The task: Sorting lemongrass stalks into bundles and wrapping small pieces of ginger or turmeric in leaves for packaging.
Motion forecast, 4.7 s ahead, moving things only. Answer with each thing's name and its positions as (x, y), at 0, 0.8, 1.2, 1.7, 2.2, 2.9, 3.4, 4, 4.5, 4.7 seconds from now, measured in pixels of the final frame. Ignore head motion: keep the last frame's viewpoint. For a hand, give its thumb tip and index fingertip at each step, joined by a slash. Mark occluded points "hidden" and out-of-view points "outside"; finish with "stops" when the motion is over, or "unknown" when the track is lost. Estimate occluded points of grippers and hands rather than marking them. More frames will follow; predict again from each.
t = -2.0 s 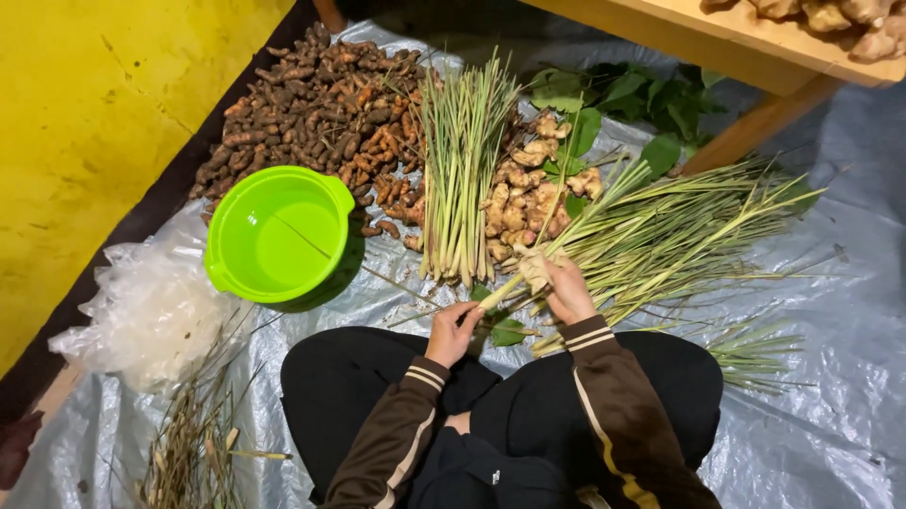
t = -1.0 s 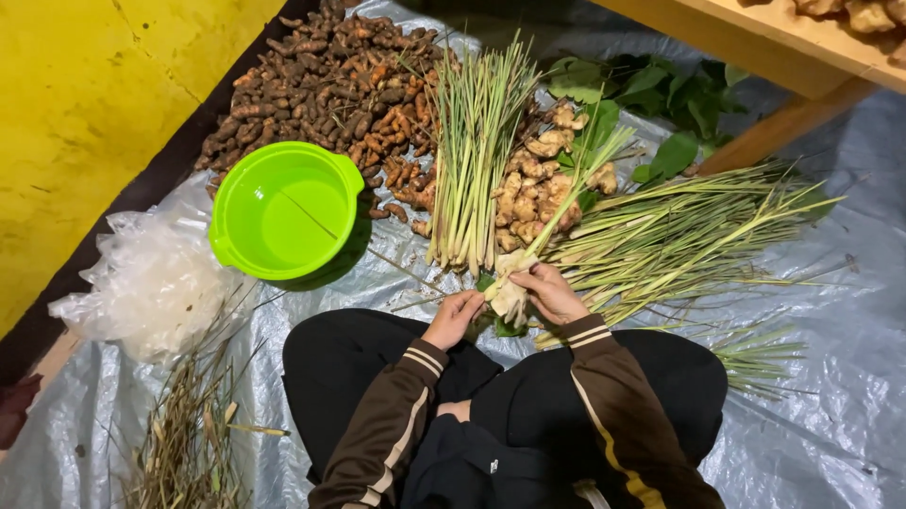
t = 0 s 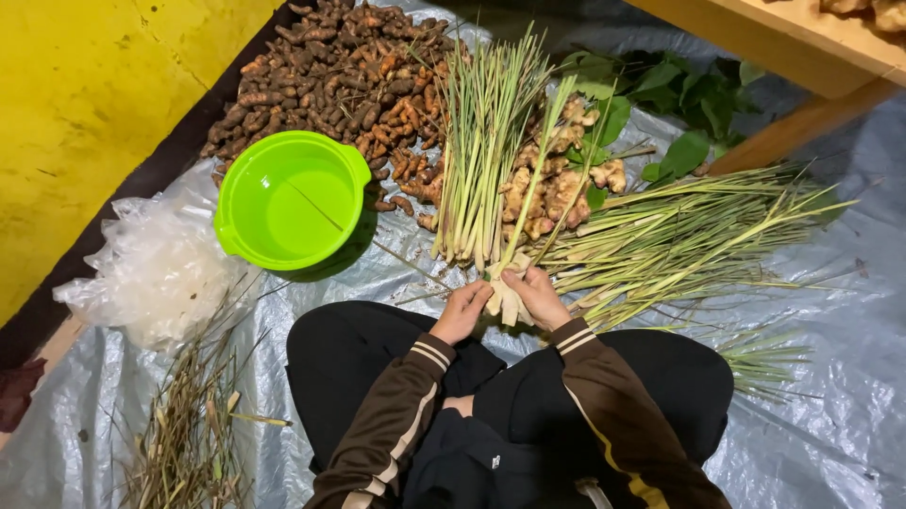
beige wiping cloth: (508, 290) (497, 285) (493, 292) (596, 250) (612, 251) (596, 255) (520, 284) (550, 266) (588, 250) (587, 247)
lemongrass stalk: (535, 181) (440, 191) (460, 186) (467, 154) hidden hidden hidden hidden hidden hidden
thin lemongrass stalk: (580, 191) (580, 191) (580, 191) (580, 191) (580, 191) (593, 208) (571, 211) (589, 225) (609, 229) (607, 227)
left hand: (488, 288)/(494, 299) (478, 274)/(476, 263) (480, 267)/(483, 259) (481, 223)/(466, 211) (526, 255)/(526, 244) (525, 278)/(525, 271) (502, 282)/(506, 274) (511, 295)/(514, 285) (509, 296)/(510, 290) (502, 299)/(500, 292)
right hand: (502, 273)/(501, 272) (481, 288)/(490, 287) (482, 284)/(491, 291) (608, 222)/(594, 231) (659, 225)/(620, 224) (630, 222)/(599, 234) (511, 265)/(511, 266) (557, 244)/(556, 244) (607, 227)/(607, 228) (612, 225)/(604, 221)

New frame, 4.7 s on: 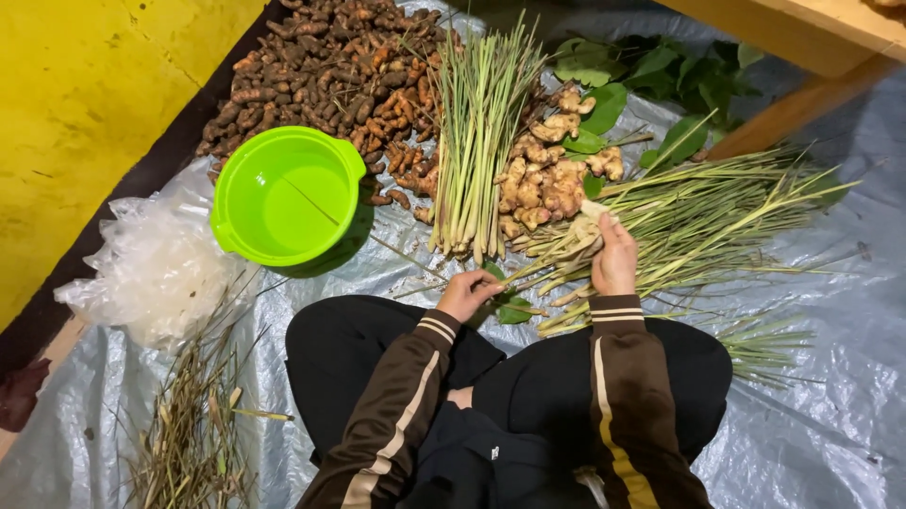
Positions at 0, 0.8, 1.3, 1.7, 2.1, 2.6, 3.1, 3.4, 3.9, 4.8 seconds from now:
beige wiping cloth: (585, 235) (507, 281) (493, 298) (494, 286) (520, 262) (628, 227) (632, 228) (615, 233) (545, 261) (564, 242)
thin lemongrass stalk: (602, 213) (529, 180) (470, 165) (472, 162) (470, 145) hidden hidden hidden hidden hidden
lemongrass stalk: hidden hidden hidden hidden hidden hidden hidden hidden (569, 170) (590, 216)
left hand: (500, 290)/(498, 283) (493, 274)/(497, 267) (486, 264)/(489, 256) (476, 251)/(485, 239) (471, 215)/(461, 209) (484, 212)/(466, 186) (550, 270)/(546, 265) (546, 295)/(543, 289) (490, 274)/(489, 270) (488, 286)/(487, 281)
right hand: (609, 212)/(601, 208) (503, 268)/(504, 255) (481, 288)/(499, 295) (495, 273)/(495, 267) (524, 246)/(523, 241) (651, 215)/(649, 205) (654, 208)/(657, 208) (638, 217)/(642, 207) (549, 252)/(548, 236) (574, 216)/(579, 227)

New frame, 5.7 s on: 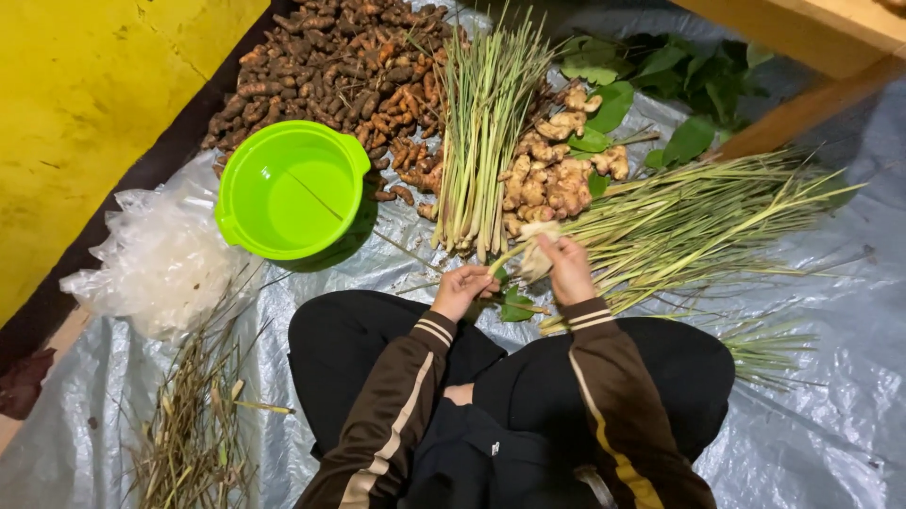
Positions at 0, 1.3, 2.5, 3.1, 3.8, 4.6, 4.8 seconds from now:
beige wiping cloth: (537, 250) (492, 317) (536, 272) (546, 246) (520, 274) (503, 279) (495, 301)
lemongrass stalk: (580, 222) (500, 224) (509, 180) (524, 166) (559, 202) (560, 213) (535, 205)
left hand: (491, 277)/(491, 268) (486, 296)/(487, 285) (485, 270)/(501, 268) (486, 262)/(493, 263) (497, 276)/(500, 282) (466, 235)/(485, 233) (481, 242)/(492, 235)
right hand: (542, 230)/(544, 244) (487, 305)/(493, 299) (548, 264)/(546, 244) (555, 244)/(564, 242) (528, 245)/(533, 235) (506, 256)/(507, 249) (486, 265)/(487, 267)

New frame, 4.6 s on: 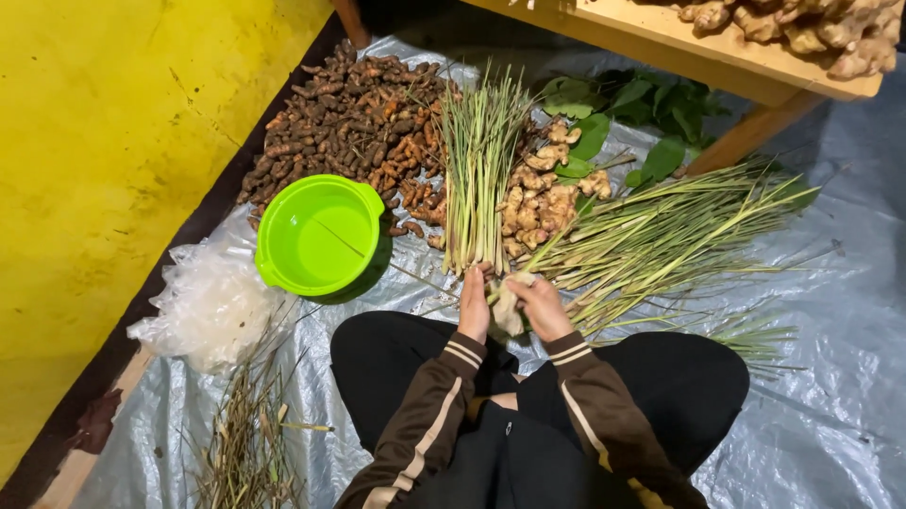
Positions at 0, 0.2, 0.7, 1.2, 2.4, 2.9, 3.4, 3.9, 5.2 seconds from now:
beige wiping cloth: (508, 304) (502, 324) (499, 266) (509, 268) (561, 281) (526, 308) (512, 307) (523, 275) (515, 301)
lemongrass stalk: (552, 243) (530, 238) (507, 190) (501, 187) hidden hidden hidden hidden hidden
thick lemongrass stalk: hidden hidden hidden hidden (645, 234) (590, 235) (532, 226) (514, 182) (557, 216)
left hand: (473, 268)/(489, 264) (487, 273)/(496, 266) (486, 293)/(479, 283) (488, 293)/(481, 282) (493, 295)/(489, 284) (504, 285)/(498, 280) (490, 304)/(495, 300) (487, 294)/(490, 284) (500, 304)/(501, 298)
right hand: (509, 284)/(510, 278) (492, 293)/(493, 295) (496, 241)/(508, 238) (509, 247)/(520, 239) (564, 256)/(583, 263) (518, 281)/(524, 284) (507, 288)/(508, 275) (540, 264)/(545, 271) (503, 287)/(505, 286)

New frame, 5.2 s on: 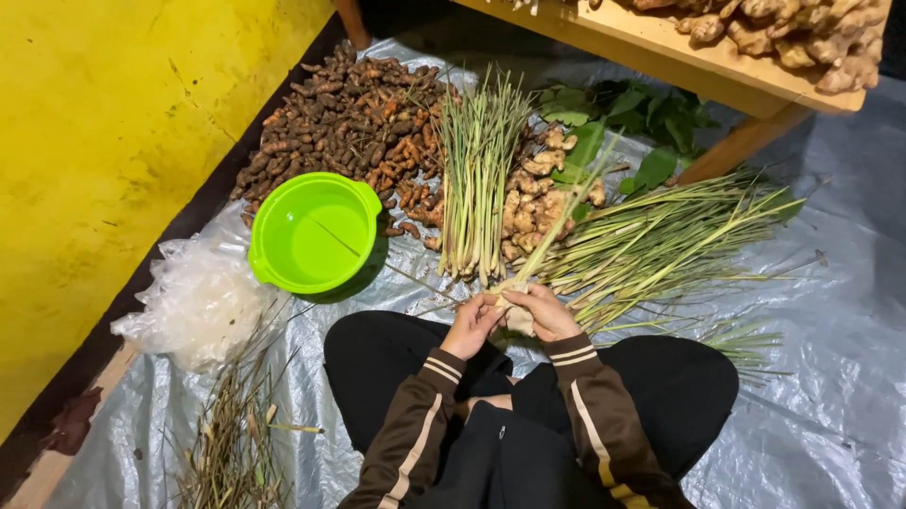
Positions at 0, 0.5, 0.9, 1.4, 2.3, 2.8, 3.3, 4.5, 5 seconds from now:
beige wiping cloth: (515, 307) (578, 255) (537, 284) (508, 302) (493, 316) (492, 316) (502, 311) (518, 306) (591, 284)
thick lemongrass stalk: (559, 223) (590, 234) (579, 227) (576, 216) (451, 200) (439, 203) (444, 197) (464, 187) (483, 161)
left hand: (501, 309)/(502, 303) (508, 317)/(512, 312) (503, 308)/(500, 305) (488, 295)/(488, 301) (478, 272)/(478, 266) (479, 272)/(479, 263) (495, 285)/(494, 269) (504, 278)/(493, 263) (486, 243)/(480, 219)
right hand: (504, 292)/(506, 291) (583, 230)/(581, 232) (543, 262)/(543, 259) (523, 279)/(513, 283) (488, 305)/(493, 296) (498, 299)/(492, 295) (516, 294)/(505, 289) (525, 292)/(522, 296) (592, 270)/(597, 276)

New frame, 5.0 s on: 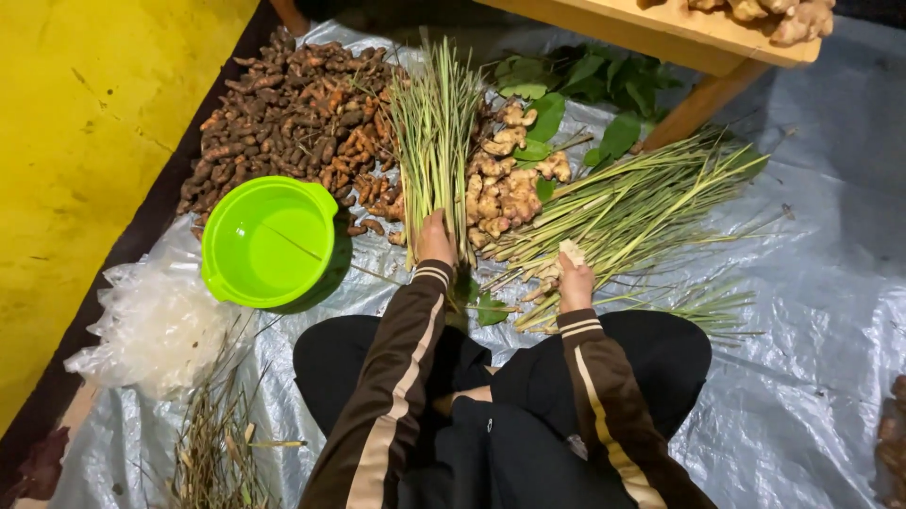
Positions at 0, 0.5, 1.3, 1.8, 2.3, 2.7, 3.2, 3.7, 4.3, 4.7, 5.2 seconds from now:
beige wiping cloth: (562, 264) (534, 237) (497, 293) (484, 317) (502, 293) (476, 294) (475, 284) (511, 244) (524, 238) (541, 228) (568, 242)
leafy lemongrass stalk: hidden hidden (543, 219) (506, 209) (494, 195) (483, 184) (519, 215) (549, 212) (554, 207) (572, 210) (530, 235)
left hand: (451, 234)/(442, 210) (459, 260)/(454, 244) (472, 272)/(469, 270) (469, 292)/(472, 287) (463, 282)/(461, 280) (456, 277)/(454, 272) (471, 290)/(471, 285) (464, 283)/(469, 286) (465, 286)/(476, 278) (465, 299)/(477, 298) (376, 294)/(391, 289)
right hand: (562, 250)/(568, 255) (529, 240)/(542, 221) (491, 293)/(495, 280) (487, 305)/(479, 298) (515, 270)/(512, 268) (486, 288)/(483, 272) (484, 271)/(483, 272) (528, 226)/(526, 234) (541, 220)/(540, 226) (561, 213)/(557, 224) (588, 220)/(583, 222)

